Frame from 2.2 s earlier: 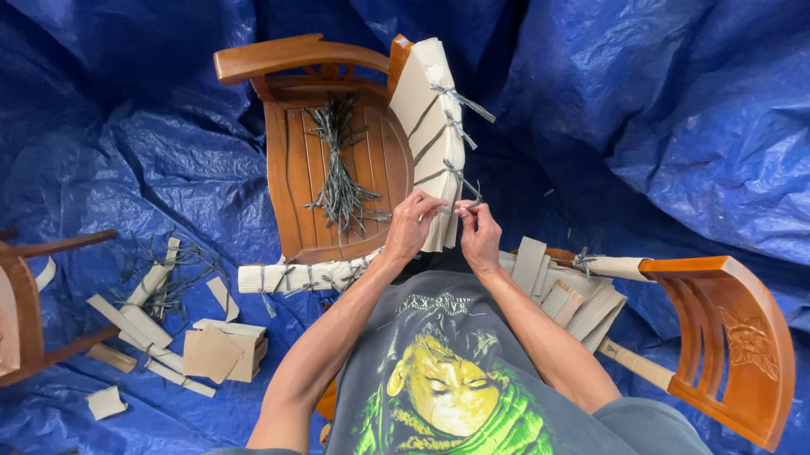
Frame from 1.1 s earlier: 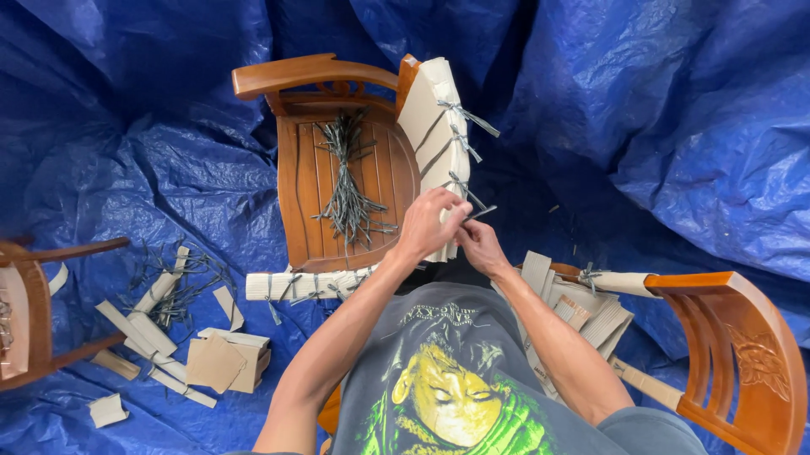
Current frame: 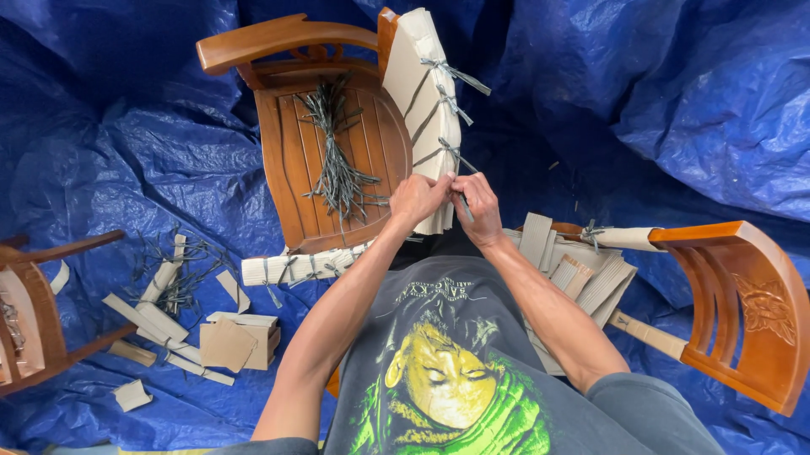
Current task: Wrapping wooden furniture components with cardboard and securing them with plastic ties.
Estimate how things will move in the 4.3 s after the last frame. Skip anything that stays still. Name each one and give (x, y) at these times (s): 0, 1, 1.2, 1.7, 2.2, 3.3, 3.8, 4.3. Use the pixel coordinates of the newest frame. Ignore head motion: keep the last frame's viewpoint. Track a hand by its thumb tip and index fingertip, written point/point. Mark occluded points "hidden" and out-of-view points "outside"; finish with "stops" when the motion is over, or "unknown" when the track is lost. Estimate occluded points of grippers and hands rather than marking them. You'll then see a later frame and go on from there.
left hand: (450, 176)/(443, 200) (407, 173)/(418, 181) (407, 171)/(418, 179) (414, 173)/(420, 181) (410, 173)/(421, 182) (436, 190)/(423, 197) (437, 189)/(438, 182) (441, 184)/(434, 181)
right hand: (452, 194)/(454, 188) (470, 184)/(465, 194) (460, 197)/(449, 197) (458, 187)/(453, 193) (454, 186)/(447, 188) (441, 182)/(441, 188) stops

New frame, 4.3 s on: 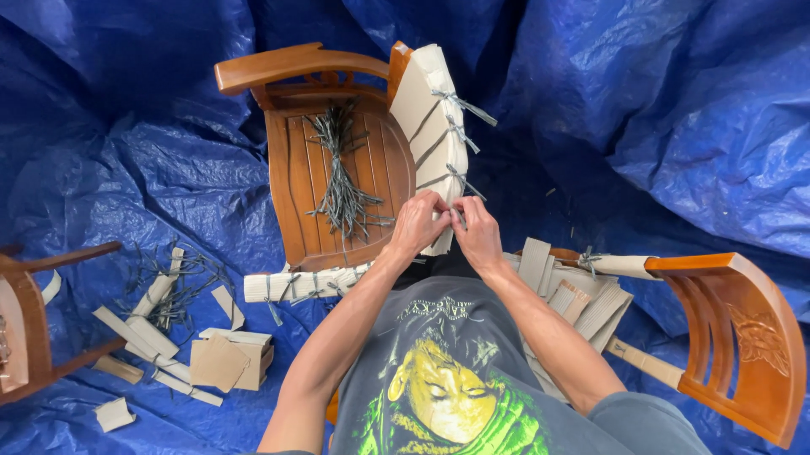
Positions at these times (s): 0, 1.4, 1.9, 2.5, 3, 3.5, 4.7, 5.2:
gray plastic tie strip: (452, 211) (452, 218) (442, 243) stops
gray plastic tie strip: hidden hidden hidden hidden (478, 217) (456, 219) (616, 141) (434, 182)
left hand: (447, 214)/(441, 211) (443, 207)/(443, 199) (425, 260)/(419, 256) (422, 287)/(419, 281) (434, 285)/(418, 267) (404, 299)/(389, 287) (510, 254)/(509, 238) (459, 204)/(474, 210)
right hand: (452, 214)/(457, 205) (463, 220)/(468, 223) (536, 305)/(537, 306) (536, 238)/(538, 232) (459, 230)/(462, 231) (436, 233)/(444, 236) (579, 193)/(582, 180) (477, 199)/(473, 176)

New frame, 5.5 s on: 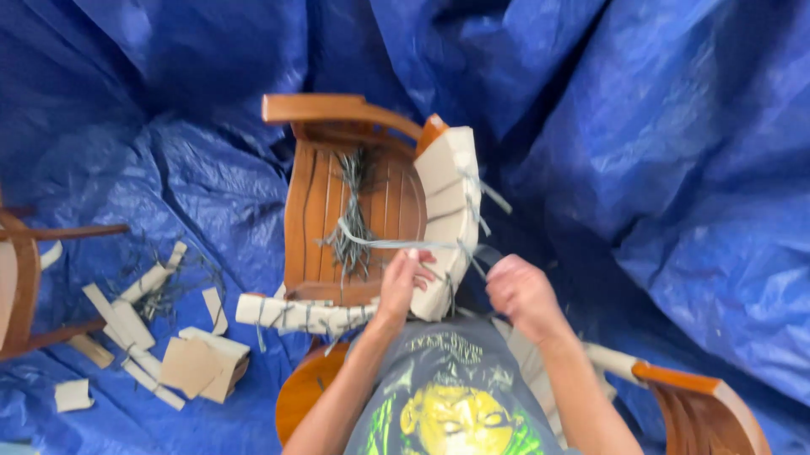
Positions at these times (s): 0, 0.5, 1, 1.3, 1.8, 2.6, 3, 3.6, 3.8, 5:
gray plastic tie strip: (424, 245) (573, 210) hidden hidden hidden (402, 186) (393, 172) (422, 145) (484, 141) (483, 153)
left hand: (413, 254)/(429, 258) (420, 179)/(419, 176) (412, 178)/(412, 183) (407, 180)/(404, 172) (404, 182)/(405, 182) (393, 189)/(389, 192) (399, 163)/(399, 162) (431, 144)/(430, 146) (448, 156)/(449, 149) (479, 158)/(484, 143)
right hand: (498, 281)/(497, 279) (522, 207)/(517, 201) (437, 174)/(434, 178) (440, 180)/(437, 183) (474, 175)/(471, 177) (448, 172)/(445, 170) (486, 152)/(478, 150) (507, 127)/(499, 127) (486, 138)/(482, 140) (481, 154)/(470, 149)

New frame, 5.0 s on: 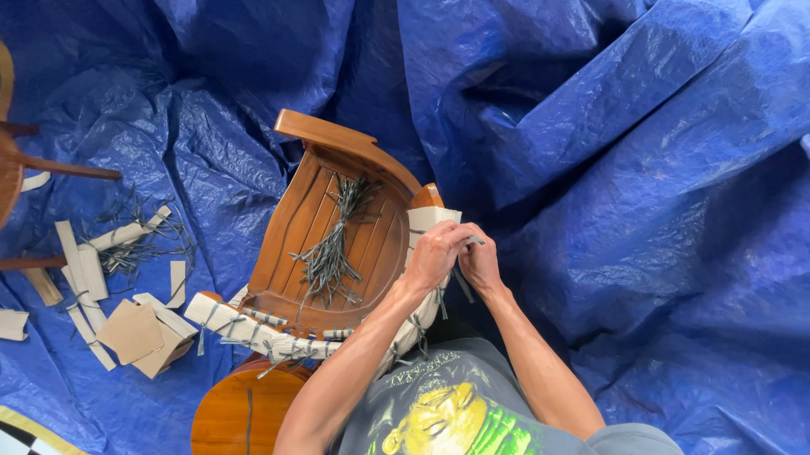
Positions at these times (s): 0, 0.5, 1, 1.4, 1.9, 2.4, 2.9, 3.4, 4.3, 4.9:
gray plastic tie strip: (466, 241) (474, 230) (459, 226) (457, 226) (456, 223) (458, 236) (453, 235) (455, 229) (452, 223) (451, 230)
left hand: (463, 247)/(473, 235) (471, 231)/(476, 224) (448, 231)/(450, 226) (442, 230)/(444, 225) (445, 231)/(444, 227) (447, 227)/(437, 233) (443, 227)/(445, 230) (441, 221)/(443, 227) (435, 208)/(436, 211) (418, 216)/(418, 216)
right hand: (465, 242)/(456, 233) (457, 243)/(453, 239) (456, 229)/(453, 237) (458, 224)/(451, 232) (457, 222)/(452, 229) (452, 238)/(454, 232) (450, 235)/(454, 231) (454, 227)/(456, 227) (474, 219)/(464, 220) (477, 228)/(468, 232)

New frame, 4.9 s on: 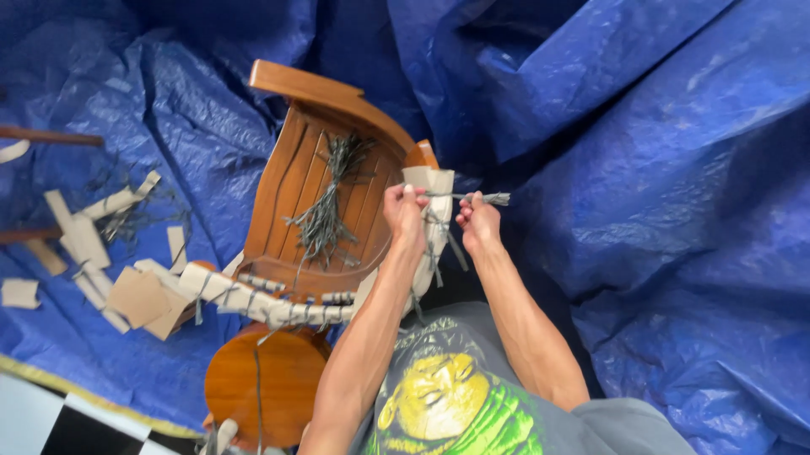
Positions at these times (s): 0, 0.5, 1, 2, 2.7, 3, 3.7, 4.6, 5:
left hand: (410, 181)/(411, 181) (409, 183)/(410, 185) (406, 188)/(407, 190) (432, 181)/(436, 176) (436, 200)/(434, 187) (436, 196)/(432, 185) (433, 191)/(443, 189) (427, 182)/(426, 179) (419, 190)/(421, 183)
right hand: (474, 191)/(464, 196) (460, 192)/(450, 190) (460, 189)/(451, 194) (440, 189)/(439, 189) (443, 202)/(439, 193) (442, 203)/(441, 193) (442, 202)/(446, 194) (451, 199)/(455, 201) (452, 213)/(455, 217)

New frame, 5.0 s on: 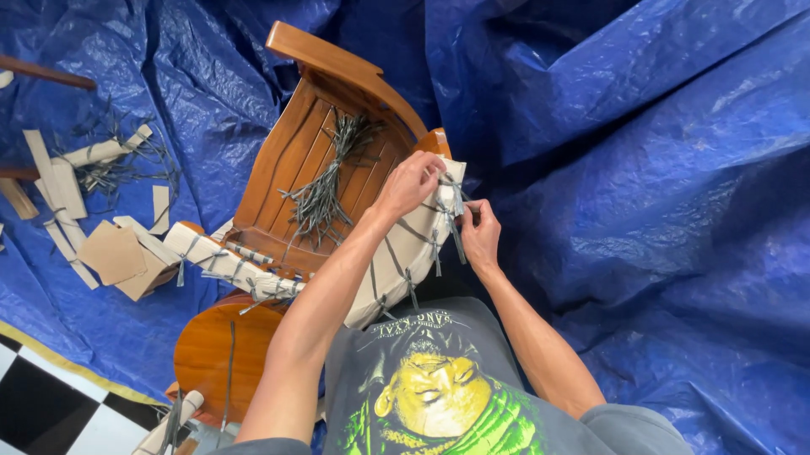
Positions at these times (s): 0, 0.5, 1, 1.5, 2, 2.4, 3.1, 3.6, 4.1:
bundle of gray plastic ties: (329, 176) (329, 176) (361, 162) (362, 162) (492, 303) (497, 378) (473, 377) (455, 362) (455, 362)
gray plastic tie strip: (453, 187) (497, 142) stops
left hand: (434, 177)/(437, 170) (345, 201)/(336, 186) (373, 177)/(369, 165) (373, 170)/(365, 160) (489, 308)/(499, 293) (464, 354)/(473, 343) (401, 316)/(405, 311) (261, 238)/(262, 247) (228, 196)/(228, 209)
right hand: (462, 205)/(464, 209) (476, 237)/(470, 238) (432, 340)/(440, 341) (399, 336)/(404, 337) (507, 315)/(499, 296) (491, 373)/(491, 378) (476, 390)/(486, 394) (462, 286)/(461, 287) (521, 132)/(516, 138)

